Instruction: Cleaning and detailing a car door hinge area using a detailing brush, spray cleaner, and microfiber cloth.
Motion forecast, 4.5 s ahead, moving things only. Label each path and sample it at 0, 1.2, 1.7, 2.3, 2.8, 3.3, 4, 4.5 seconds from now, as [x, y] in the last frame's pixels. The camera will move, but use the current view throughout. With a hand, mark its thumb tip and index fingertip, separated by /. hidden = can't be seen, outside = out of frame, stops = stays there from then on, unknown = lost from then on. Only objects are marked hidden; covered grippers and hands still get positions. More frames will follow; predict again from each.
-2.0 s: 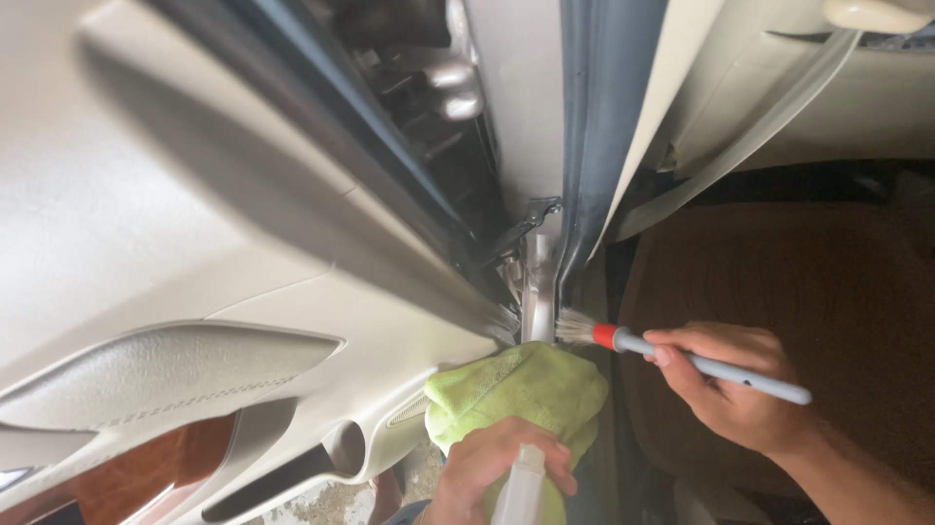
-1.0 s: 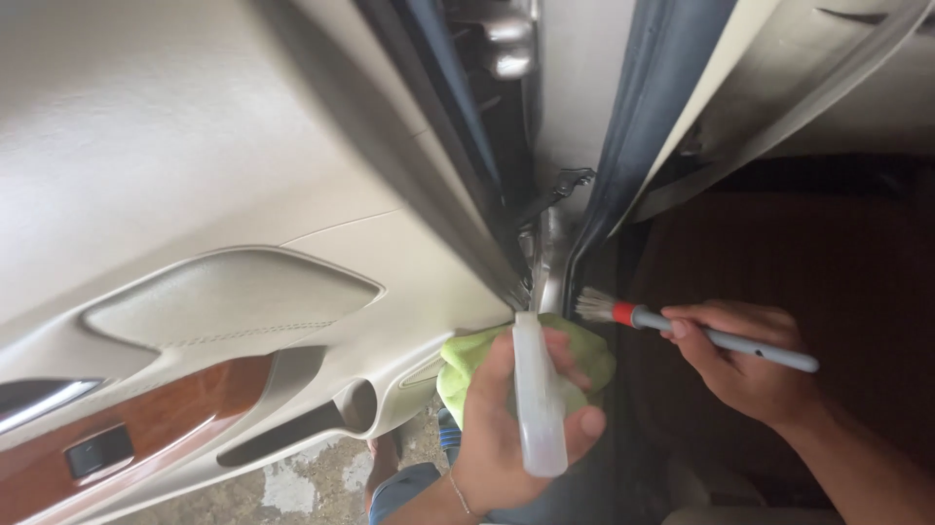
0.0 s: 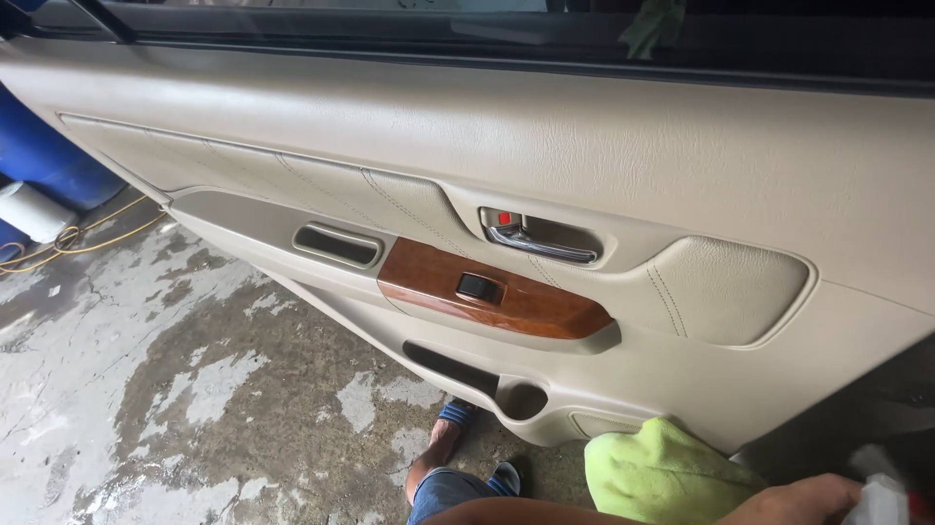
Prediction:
grey detailing brush with red collar: hidden outside outside outside outside outside outside [782, 433]
spray cleaner bottle: [881, 499] outside outside outside outside outside outside outside
right hand: [824, 503]/[827, 448] outside outside outside outside outside outside [774, 436]/[780, 441]

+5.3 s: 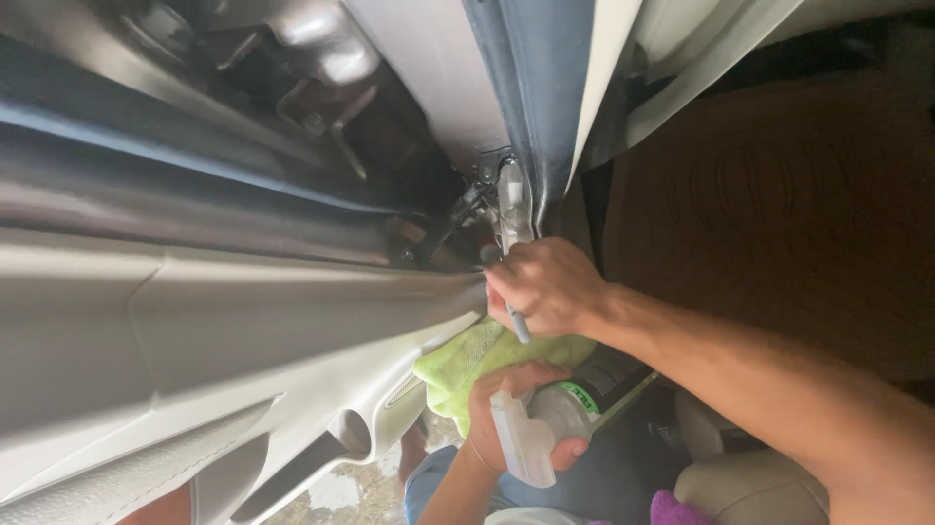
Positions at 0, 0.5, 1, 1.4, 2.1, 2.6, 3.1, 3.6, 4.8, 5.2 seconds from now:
grey detailing brush with red collar: [505, 296] [514, 257] [510, 271] [517, 277] [508, 277] [566, 258] [575, 241] [583, 230] [562, 237] [513, 258]
spray cleaner bottle: [562, 411] [574, 404] [580, 401] [582, 400] [582, 403] [577, 391] [567, 365] [566, 366] [572, 365] [575, 372]
left hand: [584, 444]/[559, 374] [590, 437]/[561, 370] [593, 438]/[563, 372] [599, 437]/[568, 375] [596, 439]/[567, 374] [596, 393]/[549, 339] [563, 341]/[530, 324] [580, 346]/[547, 301] [585, 353]/[546, 314] [587, 373]/[545, 311]
right hand: [498, 287]/[503, 291] [505, 256]/[510, 259] [519, 269]/[504, 274] [515, 282]/[509, 275] [502, 272]/[521, 279] [573, 259]/[624, 281] [560, 245]/[625, 258] [566, 245]/[550, 235] [550, 253]/[605, 251] [496, 268]/[510, 271]

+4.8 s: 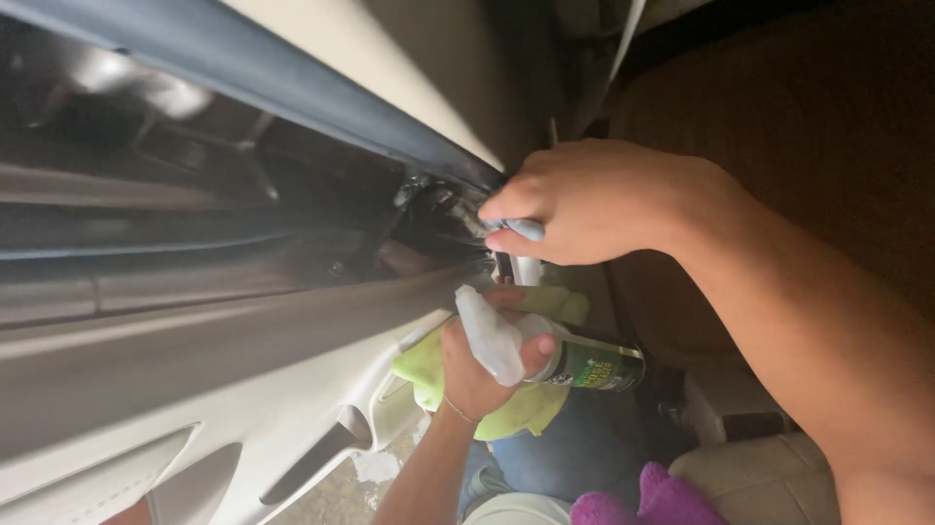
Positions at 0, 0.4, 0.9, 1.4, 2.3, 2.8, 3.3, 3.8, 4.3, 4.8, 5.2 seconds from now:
grey detailing brush with red collar: [507, 226] [469, 249] [472, 244] [523, 213] [476, 228] [462, 259] [507, 254] [502, 243] [482, 236] [526, 251] [544, 253]
left hand: [551, 342]/[520, 301] [558, 361]/[516, 299] [559, 370]/[522, 304] [555, 361]/[517, 304] [550, 363]/[506, 302] [558, 367]/[511, 307] [553, 370]/[514, 309] [562, 378]/[530, 322] [562, 384]/[523, 316] [563, 390]/[522, 317] [565, 395]/[531, 326]
right hand: [497, 244]/[553, 237] [449, 262]/[469, 263] [467, 258]/[484, 270] [518, 223]/[501, 219] [456, 243]/[446, 223] [459, 257]/[446, 243] [485, 272]/[507, 268] [485, 247]/[481, 228] [486, 262]/[476, 239] [553, 290]/[524, 266] [555, 285]/[538, 268]

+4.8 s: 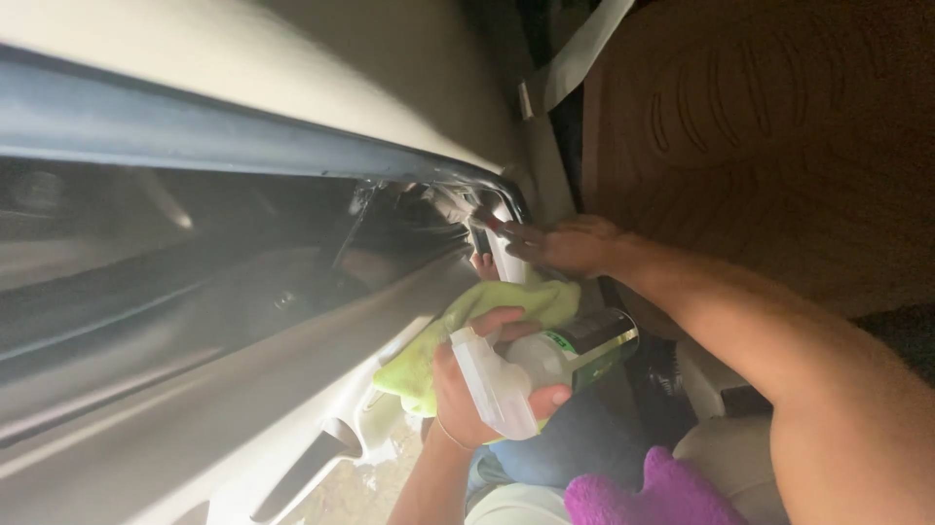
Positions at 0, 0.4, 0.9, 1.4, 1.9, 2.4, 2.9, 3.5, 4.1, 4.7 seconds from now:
grey detailing brush with red collar: [508, 232] [527, 229] [507, 217] [515, 211] [496, 228] [471, 214] [472, 209] [485, 226] [616, 204] [544, 368]
spray cleaner bottle: [541, 367] [541, 368] [537, 375] [538, 367] [534, 379] [532, 371] [534, 366] [533, 394] [539, 394] [497, 510]
left hand: [567, 393]/[515, 314] [570, 397]/[525, 322] [511, 416]/[512, 358] [524, 402]/[513, 347] [524, 417]/[512, 346] [521, 409]/[509, 344] [524, 404]/[516, 339] [535, 432]/[514, 337] [560, 399]/[524, 329] outside/[488, 456]
right hand: [541, 272]/[507, 248] [541, 263]/[521, 246] [495, 226]/[486, 231] [504, 215]/[504, 229] [486, 239]/[477, 204] [478, 237]/[459, 208] [467, 216]/[467, 201] [522, 252]/[520, 261] [727, 129]/[604, 176] [543, 374]/[530, 370]

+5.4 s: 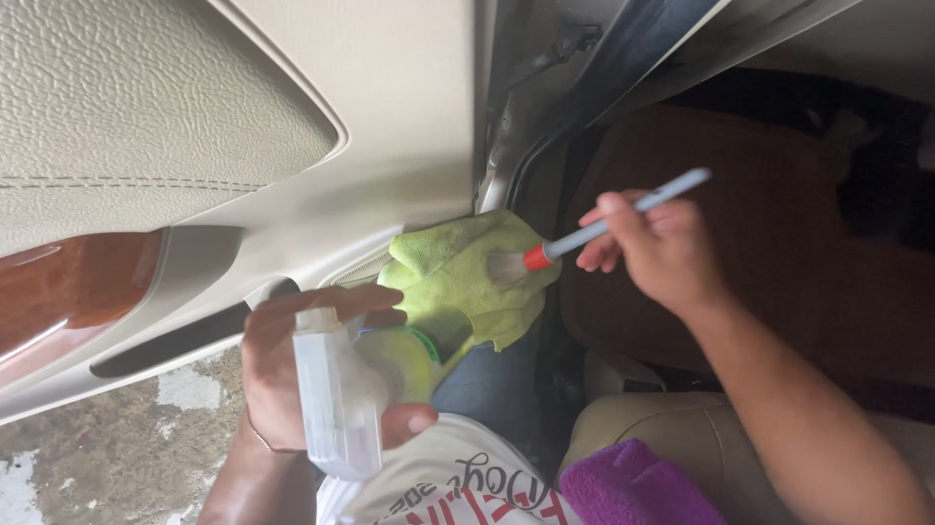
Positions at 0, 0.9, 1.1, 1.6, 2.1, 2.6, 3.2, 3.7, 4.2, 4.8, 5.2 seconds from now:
grey detailing brush with red collar: [599, 227] [575, 282] [662, 204] [631, 198] [657, 194] [638, 201] [578, 229] [628, 227] [583, 241] [574, 267] [553, 274]
spray cleaner bottle: [373, 379] [393, 345] [395, 352] [394, 350] [403, 356] [404, 355] [404, 355] [402, 358] [408, 356] [412, 362] [423, 341]
left hand: [433, 418]/[389, 303] [460, 358]/[413, 278] [463, 364]/[411, 285] [463, 366]/[422, 280] [473, 370]/[429, 288] [473, 369]/[430, 289] [473, 371]/[430, 291] [471, 374]/[427, 294] [475, 375]/[429, 292] [472, 378]/[434, 295] [482, 357]/[387, 214]
right hand: [605, 200]/[583, 227] [543, 292]/[523, 275] [607, 213]/[591, 212] [584, 209]/[576, 217] [599, 196]/[586, 202] [582, 208]/[569, 215] [544, 242]/[542, 254] [571, 237]/[557, 241] [546, 253]/[536, 257] [549, 267]/[533, 264] [540, 270]/[529, 285]

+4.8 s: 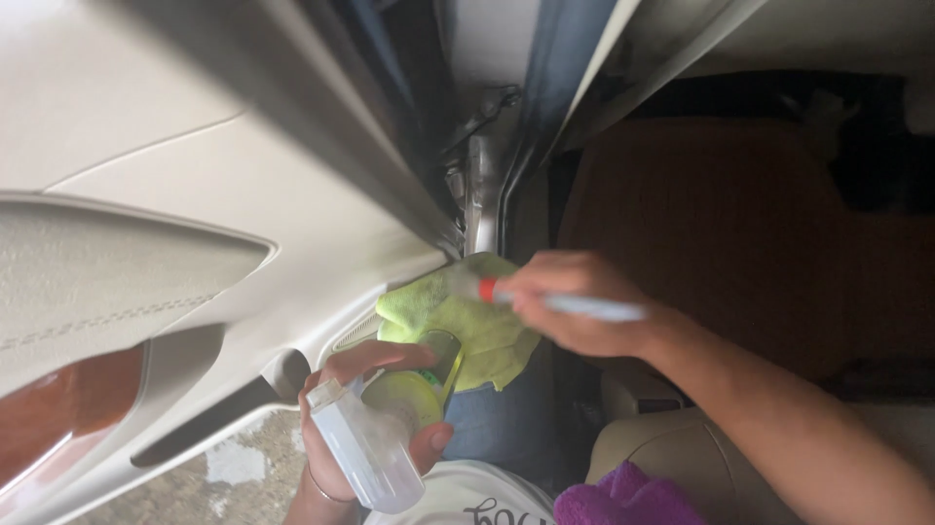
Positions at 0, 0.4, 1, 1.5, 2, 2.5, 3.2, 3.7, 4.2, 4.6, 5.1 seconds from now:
grey detailing brush with red collar: [544, 300] [529, 309] [532, 302] [538, 299] [506, 230] [500, 230] [505, 219] [510, 249] [585, 166] [560, 185] [535, 219]
spray cleaner bottle: [387, 419] [391, 398] [455, 324] [442, 356] [421, 400] [420, 400] [434, 409] [434, 412] [440, 410] [431, 413] [438, 417]
left hand: [448, 426]/[403, 351] [446, 406]/[348, 285] [510, 305]/[491, 245] [506, 385]/[496, 298] [488, 444]/[459, 369] [487, 440]/[460, 363] [503, 449]/[476, 378] [506, 454]/[479, 377] [508, 449]/[483, 376] [497, 457]/[476, 377] [503, 455]/[484, 379]
right hand: [519, 304]/[505, 303] [514, 308]/[509, 322] [516, 300]/[515, 318] [520, 299]/[497, 303] [480, 217]/[490, 177] [471, 209]/[486, 183] [484, 200]/[497, 178] [481, 223]/[494, 188] [545, 140]/[529, 117] [533, 159]/[518, 136] [511, 200]/[493, 182]

